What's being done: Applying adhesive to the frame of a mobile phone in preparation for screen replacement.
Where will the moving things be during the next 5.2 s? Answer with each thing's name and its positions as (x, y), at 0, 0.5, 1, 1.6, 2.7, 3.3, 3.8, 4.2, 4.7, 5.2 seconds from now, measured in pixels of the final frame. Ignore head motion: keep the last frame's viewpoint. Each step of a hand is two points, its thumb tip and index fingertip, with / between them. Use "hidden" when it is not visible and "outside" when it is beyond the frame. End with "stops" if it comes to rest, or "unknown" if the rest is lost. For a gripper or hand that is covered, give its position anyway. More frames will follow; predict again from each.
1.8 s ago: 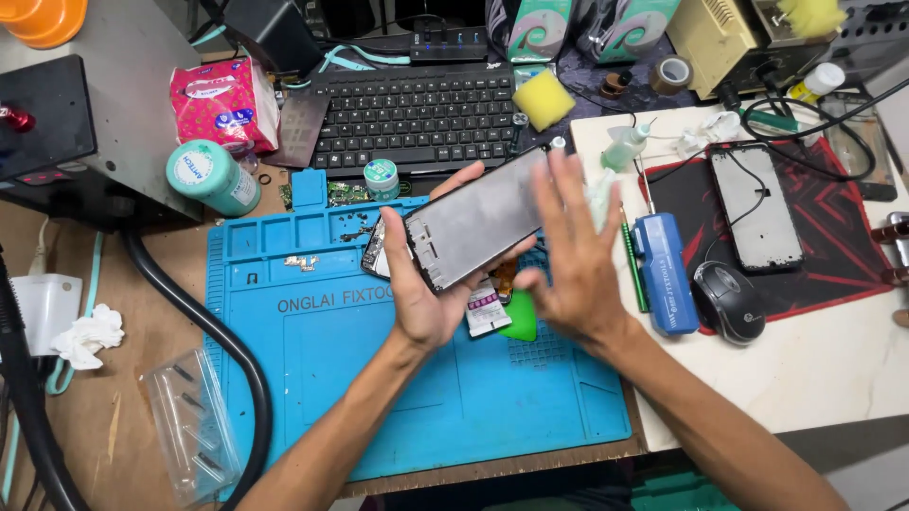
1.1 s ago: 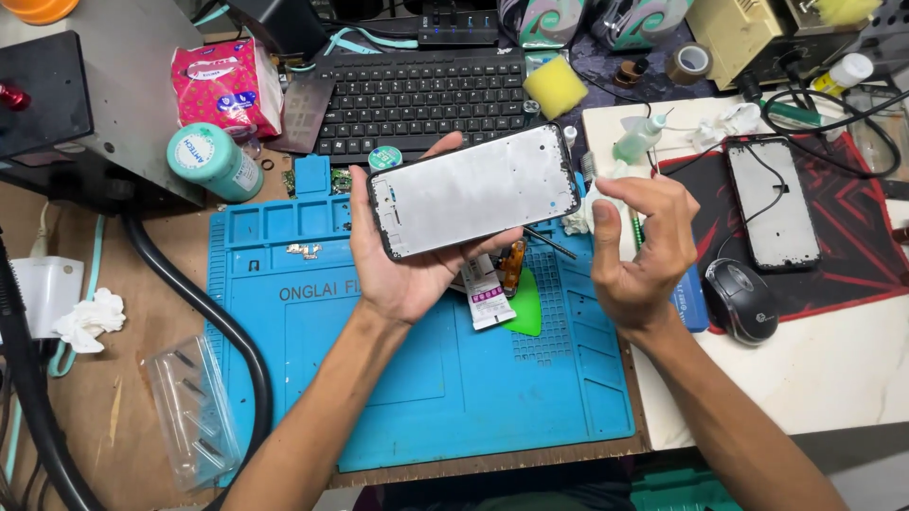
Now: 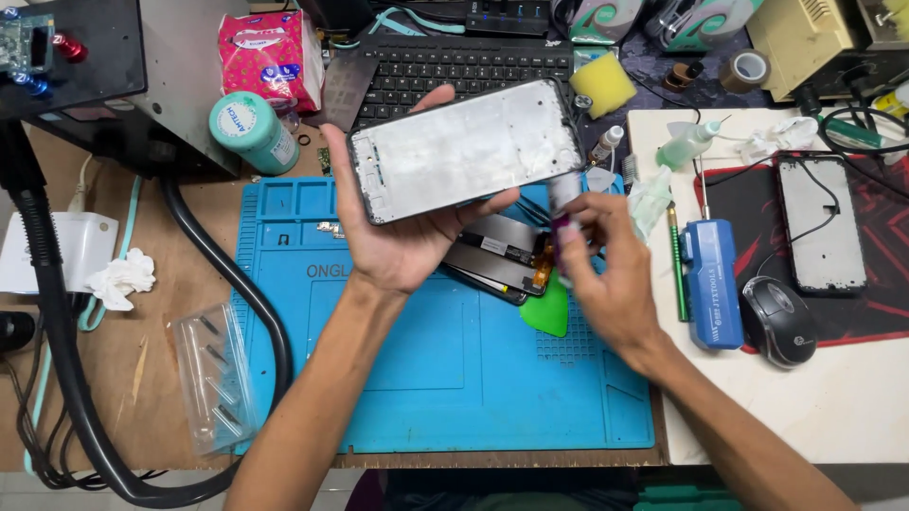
black phone frame with silver plate: (464, 150) (509, 184) (520, 203) (527, 213) (565, 253) (572, 262) stops
white and purple glue tube: (567, 216) (771, 149) (769, 175) (759, 197) (635, 242) (612, 251) (609, 256) (607, 254) stops
left hand: (328, 128)/(449, 93) (383, 138)/(506, 127) (394, 143)/(534, 149) (398, 144)/(542, 155) (486, 173)/(591, 212) (501, 181)/(605, 222) (489, 183)/(604, 215) stops
right hand: (567, 237)/(575, 214) (719, 174)/(802, 137) (742, 189)/(791, 179) (763, 216)/(772, 201) (658, 286)/(611, 230) (625, 293)/(585, 247) (630, 281)/(586, 240) (624, 279)/(584, 238) (622, 279)/(581, 242) (615, 280)/(575, 248)

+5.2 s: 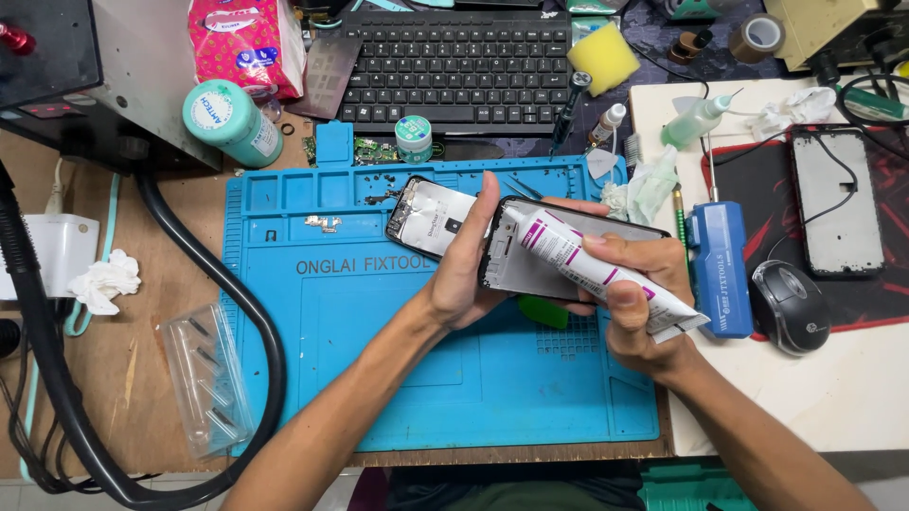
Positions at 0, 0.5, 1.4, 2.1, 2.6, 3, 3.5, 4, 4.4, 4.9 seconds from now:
white and purple glue tube: (599, 270) (599, 273) (597, 272) (598, 279) (578, 293) stops
left hand: (483, 170)/(604, 207) (485, 170)/(604, 208) (494, 172)/(605, 215) (500, 179)/(601, 217) (504, 177)/(600, 229) stops
right hand: (617, 274)/(575, 239) (614, 274)/(572, 247) (614, 289)/(567, 253) (617, 284)/(568, 258) (593, 300)/(565, 267) (592, 300)/(563, 271) (591, 301)/(563, 270) (590, 300)/(562, 270) (593, 300)/(565, 270) (594, 298)/(570, 267)

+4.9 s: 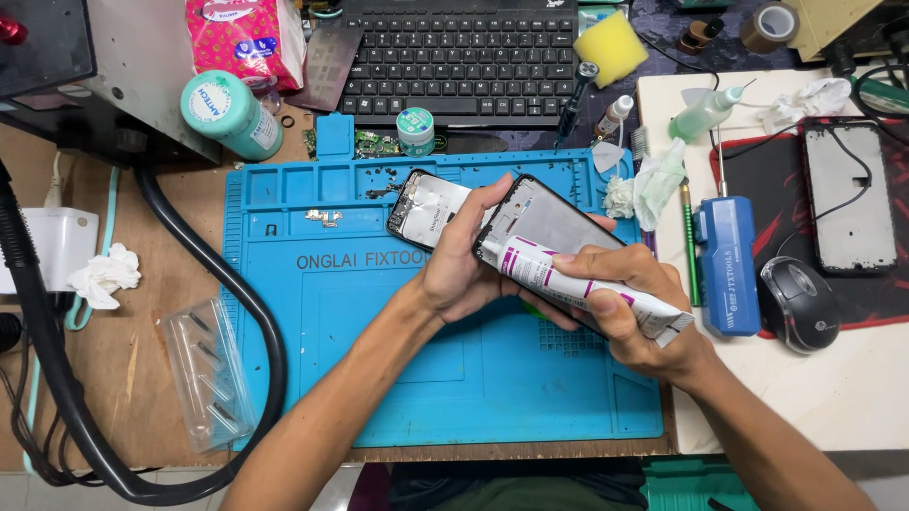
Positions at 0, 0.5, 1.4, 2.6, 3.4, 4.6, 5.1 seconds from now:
white and purple glue tube: (585, 287) (589, 286) (591, 282) (616, 256) (618, 257) (613, 265) (610, 268)
left hand: (512, 175)/(608, 227) (512, 175)/(609, 224) (512, 176)/(609, 226) (510, 177)/(590, 224) (513, 179)/(588, 227) (513, 179)/(597, 226) (512, 178)/(607, 225)
right hand: (600, 297)/(575, 265) (605, 296)/(579, 262) (608, 294)/(587, 260) (629, 265)/(611, 227) (631, 264)/(616, 228) (627, 273)/(606, 237) (623, 276)/(600, 246)

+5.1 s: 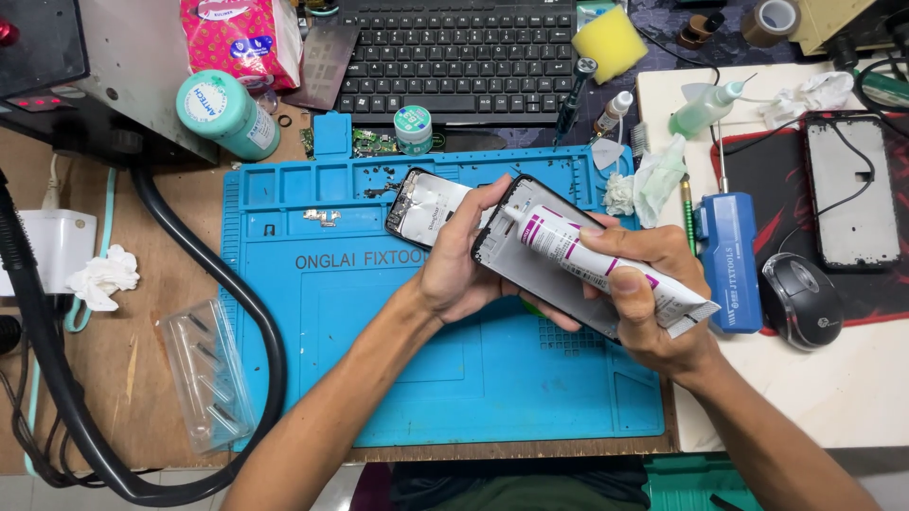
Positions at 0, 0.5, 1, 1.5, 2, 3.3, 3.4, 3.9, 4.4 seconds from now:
black phone frame with silver plate: (560, 261) (560, 260) (560, 258) (559, 258) (560, 258) (566, 250) (567, 228) (542, 208) (555, 221)
white and purple glue tube: (609, 265) (605, 268) (601, 273) (598, 276) (604, 272) (671, 258) (707, 243) (607, 285) (572, 302)
left hand: (510, 176)/(606, 222) (510, 177)/(606, 222) (511, 176)/(609, 225) (512, 176)/(611, 228) (512, 177)/(610, 225) (502, 174)/(587, 199) (490, 163)/(588, 174) (482, 192)/(537, 131) (503, 190)/(556, 165)
right hand: (622, 274)/(599, 243) (617, 278)/(595, 244) (614, 283)/(591, 249) (612, 289)/(590, 254) (616, 284)/(594, 252) (686, 258)/(663, 222) (734, 255)/(724, 216) (611, 301)/(595, 249) (568, 307)/(548, 269)

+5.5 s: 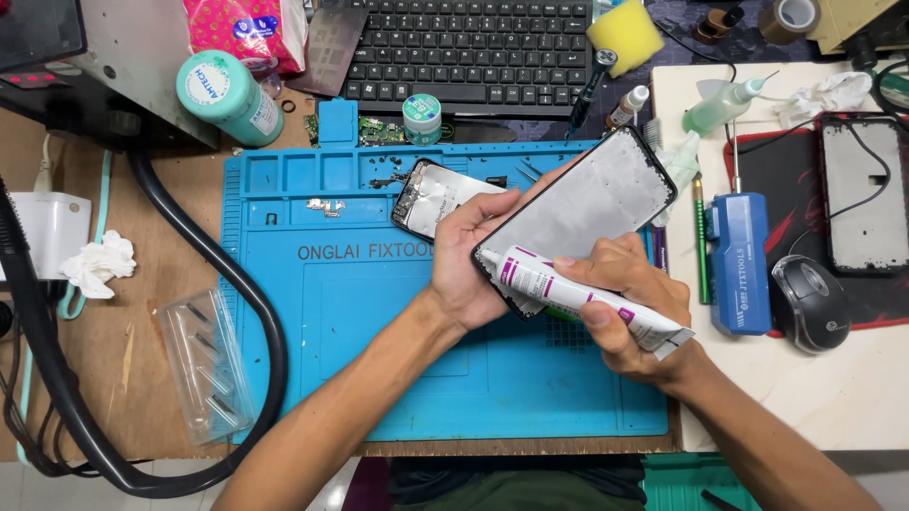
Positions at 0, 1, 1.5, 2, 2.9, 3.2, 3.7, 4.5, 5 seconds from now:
black phone frame with silver plate: (572, 220) (573, 218) (575, 217) (571, 210) (559, 223) (558, 241) stops
white and purple glue tube: (587, 299) (583, 301) (587, 299) (684, 253) (712, 207) (672, 245) stops
left hand: (523, 187)/(580, 166) (523, 185)/(582, 163) (522, 185)/(583, 162) (520, 184)/(572, 128) (510, 203)/(598, 218) (528, 180)/(615, 213) (533, 185)/(618, 211) stops
right hand: (583, 302)/(560, 265) (580, 301)/(558, 265) (584, 297)/(561, 260) (694, 250)/(670, 218) (728, 208)/(678, 171) (684, 254)/(662, 211) (685, 235)/(661, 203) (676, 235)/(655, 203) (672, 236)/(655, 204)

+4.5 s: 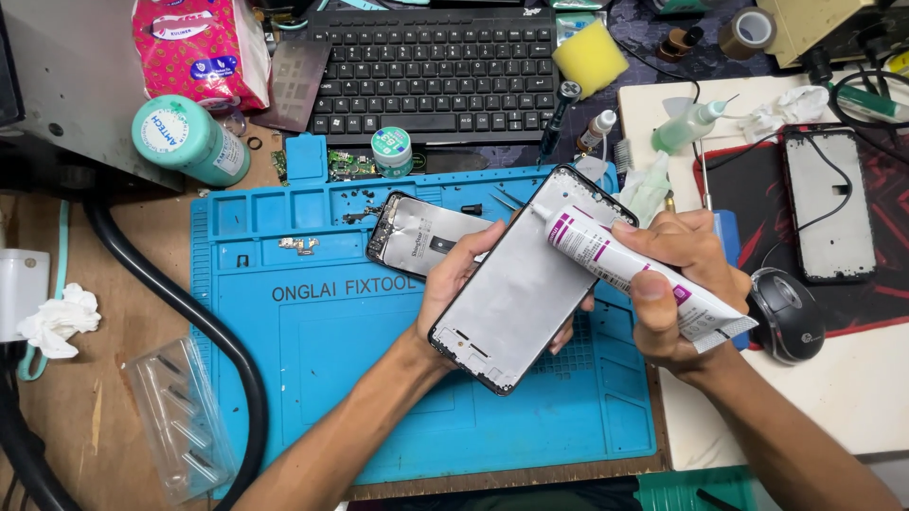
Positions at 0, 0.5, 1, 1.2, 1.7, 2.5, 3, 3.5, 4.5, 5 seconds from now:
white and purple glue tube: (641, 274) (641, 275) (640, 275) (637, 279) (639, 280) (631, 288) (625, 292) (633, 285) (618, 299) (612, 305)
right hand: (646, 270)/(626, 233) (643, 271)/(626, 234) (644, 273)/(622, 234) (639, 275)/(620, 242) (642, 276)/(623, 240) (635, 283)/(617, 252) (630, 287)/(612, 258) (635, 283)/(618, 252) (620, 297)/(605, 266) (613, 304)/(596, 272)

